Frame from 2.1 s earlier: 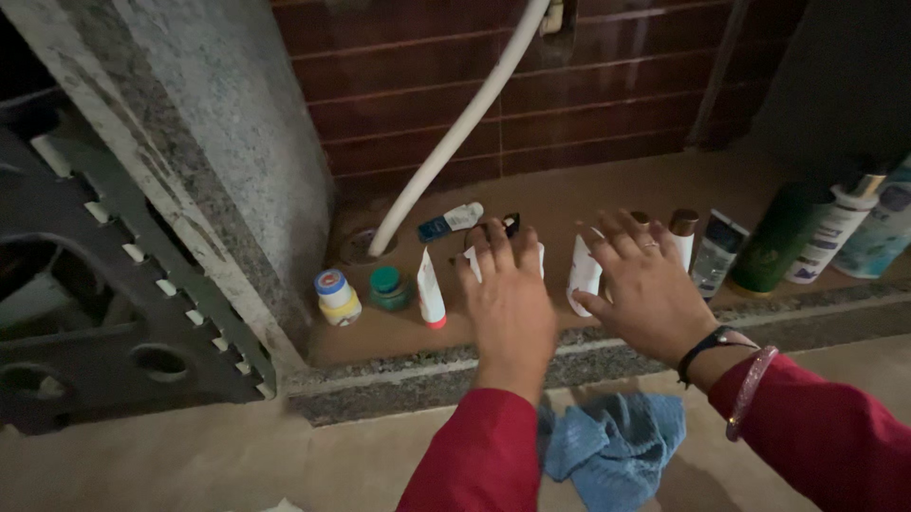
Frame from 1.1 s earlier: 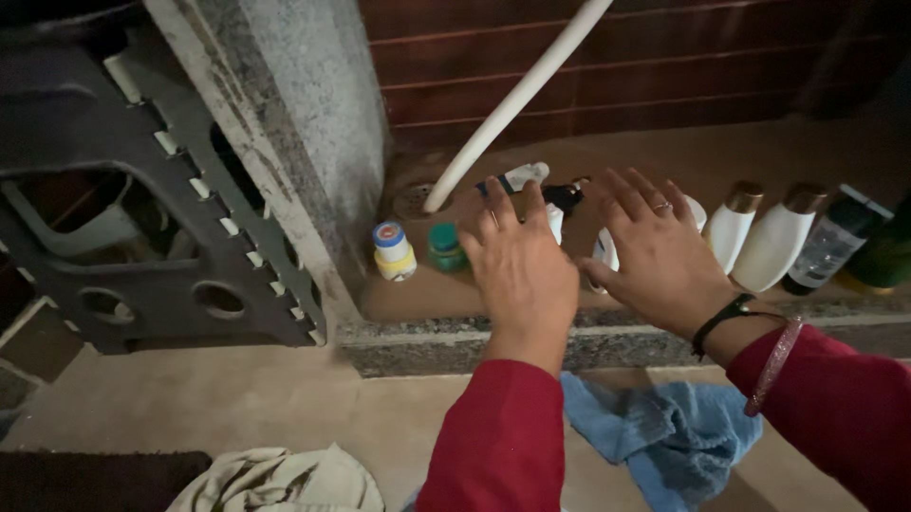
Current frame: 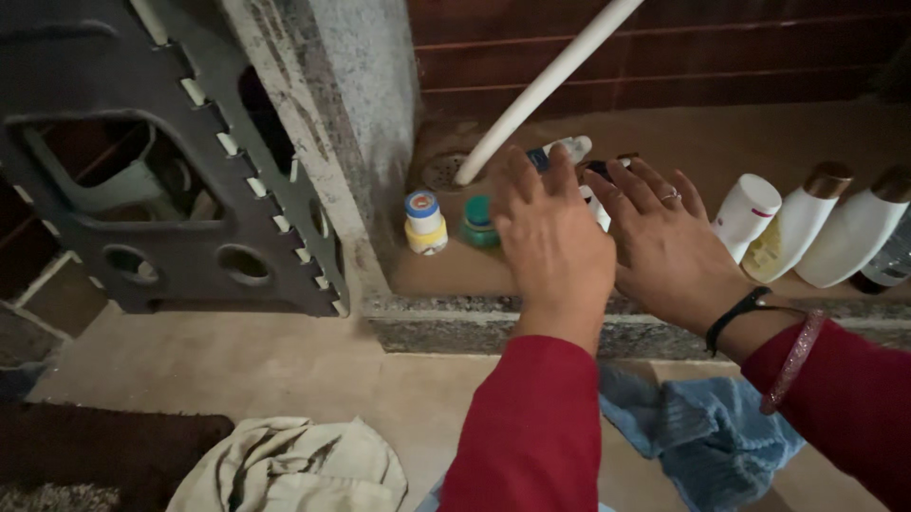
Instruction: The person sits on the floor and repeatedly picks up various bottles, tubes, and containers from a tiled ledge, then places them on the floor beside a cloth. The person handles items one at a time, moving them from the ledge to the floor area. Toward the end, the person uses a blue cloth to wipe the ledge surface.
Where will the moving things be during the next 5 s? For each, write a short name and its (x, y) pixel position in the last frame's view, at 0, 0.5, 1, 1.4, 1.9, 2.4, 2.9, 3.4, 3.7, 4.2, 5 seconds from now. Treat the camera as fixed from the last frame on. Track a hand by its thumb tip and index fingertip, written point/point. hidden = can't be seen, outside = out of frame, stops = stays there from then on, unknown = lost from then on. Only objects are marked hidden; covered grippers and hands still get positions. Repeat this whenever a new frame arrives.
left hand: (577, 207)/(553, 147) (584, 214)/(555, 147) (633, 227)/(583, 148) (685, 228)/(658, 135) outside outside outside outside unknown
right hand: (592, 254)/(594, 173) (593, 253)/(603, 152) (652, 248)/(668, 152) (861, 220)/outside outside outside outside outside unknown

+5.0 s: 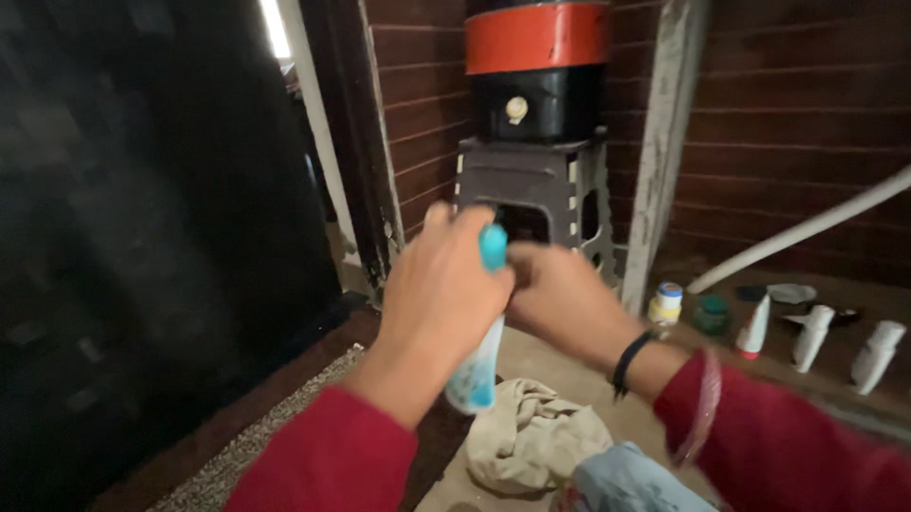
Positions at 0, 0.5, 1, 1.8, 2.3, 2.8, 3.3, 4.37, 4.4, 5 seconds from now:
shampoo bottle with teal cap: (483, 327) (456, 448) (464, 486) (472, 496) (441, 470) stops
left hand: (499, 265)/(486, 214) (461, 417)/(450, 370) (468, 458)/(455, 410) (492, 445)/(460, 393) (560, 394)/(532, 346) (738, 383)/(718, 309) outside outside outside outside
right hand: (497, 299)/(497, 279) (470, 443)/(466, 418) (470, 490)/(474, 453) (493, 486)/(490, 414) (565, 401)/(563, 327) (779, 358)/(797, 263) outside outside outside outside

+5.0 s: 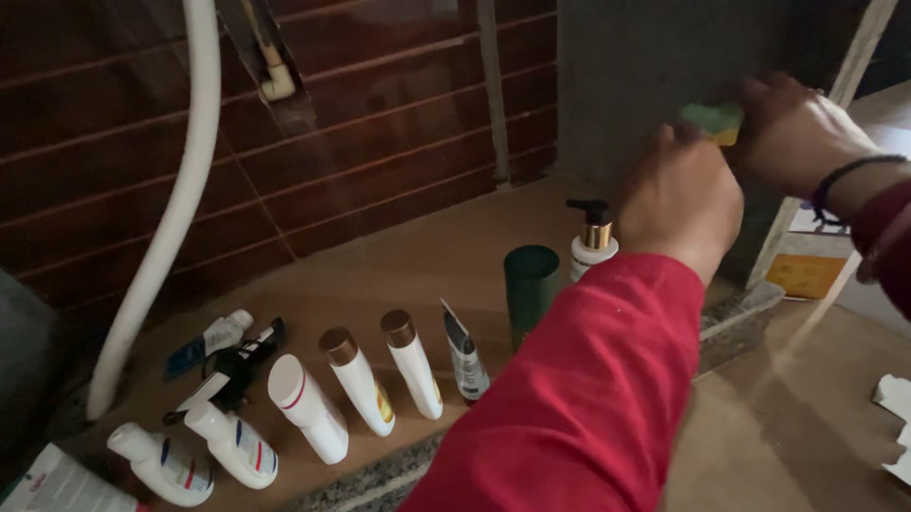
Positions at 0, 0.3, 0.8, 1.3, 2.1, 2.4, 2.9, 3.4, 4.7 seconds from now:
tall white bottle with green cap: (709, 142) (718, 140) (767, 25) hidden hidden hidden hidden hidden hidden
left hand: (703, 157)/(692, 138) (719, 159)/(708, 133) (780, 67)/outside unknown
right hand: (711, 143)/(719, 91) (701, 147)/(740, 105) (758, 30)/outside unknown

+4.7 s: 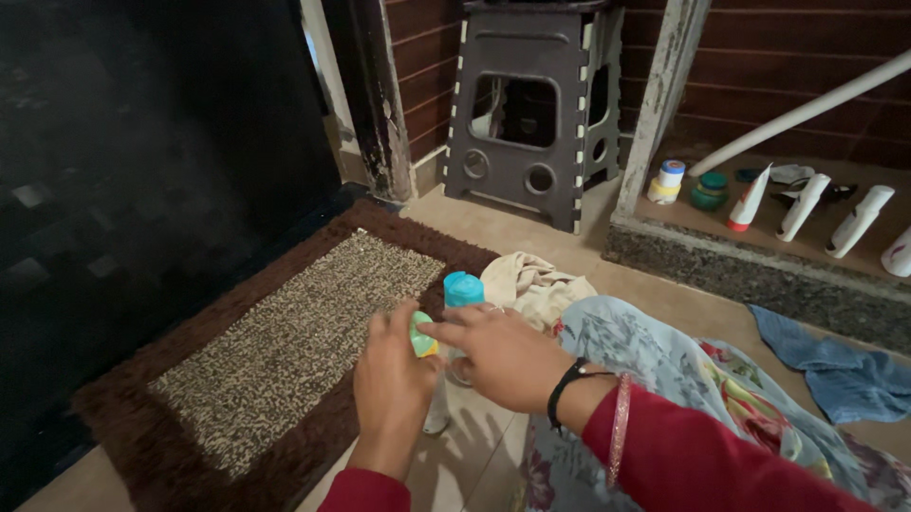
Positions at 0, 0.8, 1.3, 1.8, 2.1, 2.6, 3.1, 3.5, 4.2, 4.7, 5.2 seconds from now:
tall white bottle with green cap: (430, 373) (428, 371) (419, 362) (411, 353) stops
white tube with red cap: (750, 199) (750, 199) (750, 199) (750, 199) (750, 199) (750, 199) (756, 184) (761, 173) (746, 78) (565, 124) (408, 182)
left hand: (438, 359)/(413, 299) (439, 359)/(404, 293) (435, 297)/(424, 217) (629, 163)/(631, 91) (715, 143)/(703, 83) (735, 161)/(728, 123) (769, 168)/(766, 173) (754, 182)/(753, 182) (743, 49)/(720, 64) (555, 84)/(537, 107) (390, 142)/(378, 171)
right hand: (456, 369)/(422, 322) (452, 372)/(419, 326) (486, 250)/(443, 186) (656, 153)/(629, 81) (709, 127)/(693, 67) (756, 162)/(748, 110) (807, 159)/(809, 123) (801, 178)/(798, 161) (718, 153)/(713, 109) (567, 180)/(541, 103) (495, 249)/(469, 149)

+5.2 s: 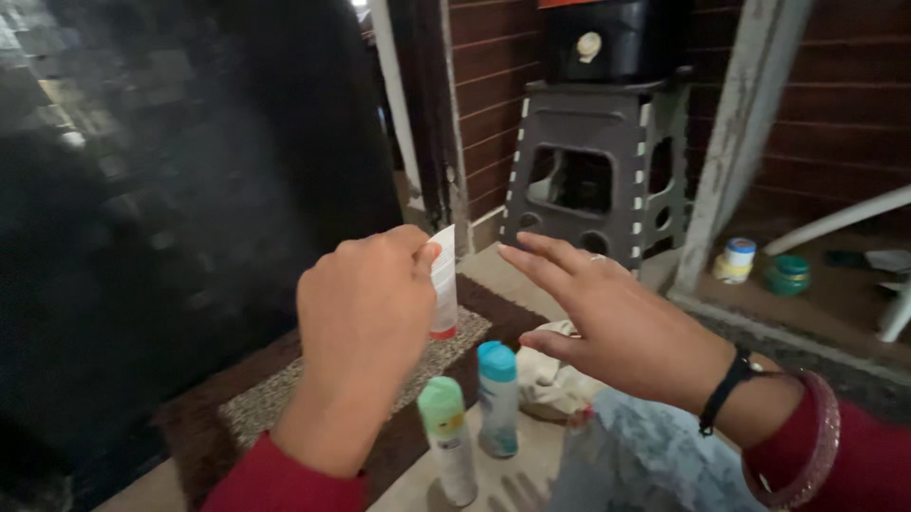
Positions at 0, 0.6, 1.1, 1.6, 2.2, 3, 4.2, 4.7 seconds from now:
white tube with red cap: (443, 283) (328, 478) outside (373, 504) outside outside stops
small white bottle with blue label: (897, 310) (897, 310) (897, 310) (897, 310) (897, 310) (897, 310) hidden (833, 312)
left hand: (433, 244)/(421, 265) (299, 464)/(309, 452) (363, 502)/(360, 506) (359, 495)/(358, 510) (353, 509)/(347, 498) (656, 321)/(644, 301) outside (876, 241)/(874, 247)
right hand: (523, 345)/(507, 248) (396, 500)/(380, 406) outside/(389, 475) outside/(365, 486) outside/(370, 483) (671, 345)/(681, 256) outside (879, 315)/outside

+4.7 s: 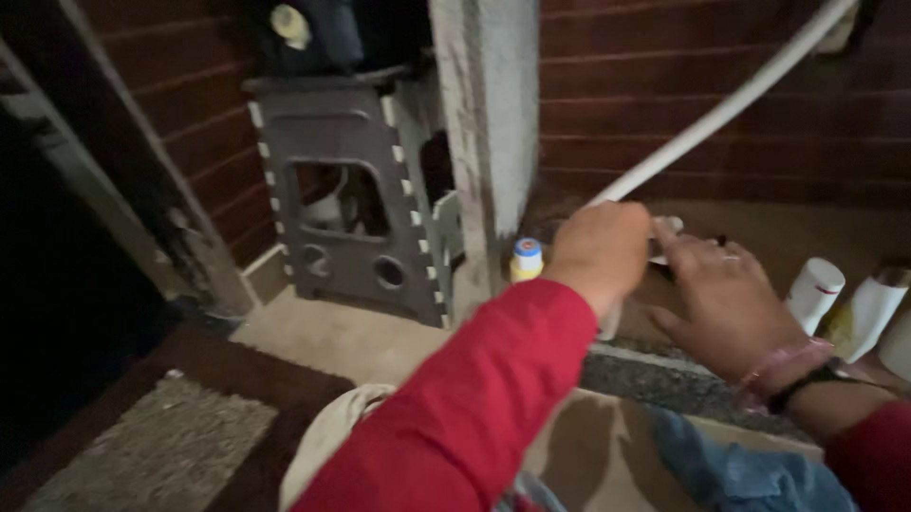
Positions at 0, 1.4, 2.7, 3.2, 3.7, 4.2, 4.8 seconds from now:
small white bottle with blue label: (611, 319) outside outside outside hidden hidden hidden
left hand: (632, 232)/(634, 236) outside outside outside outside (491, 368)/(481, 351) (738, 320)/(729, 298)
right hand: (650, 313)/(665, 215) outside outside outside outside (525, 399)/(518, 253) (772, 365)/(776, 275)

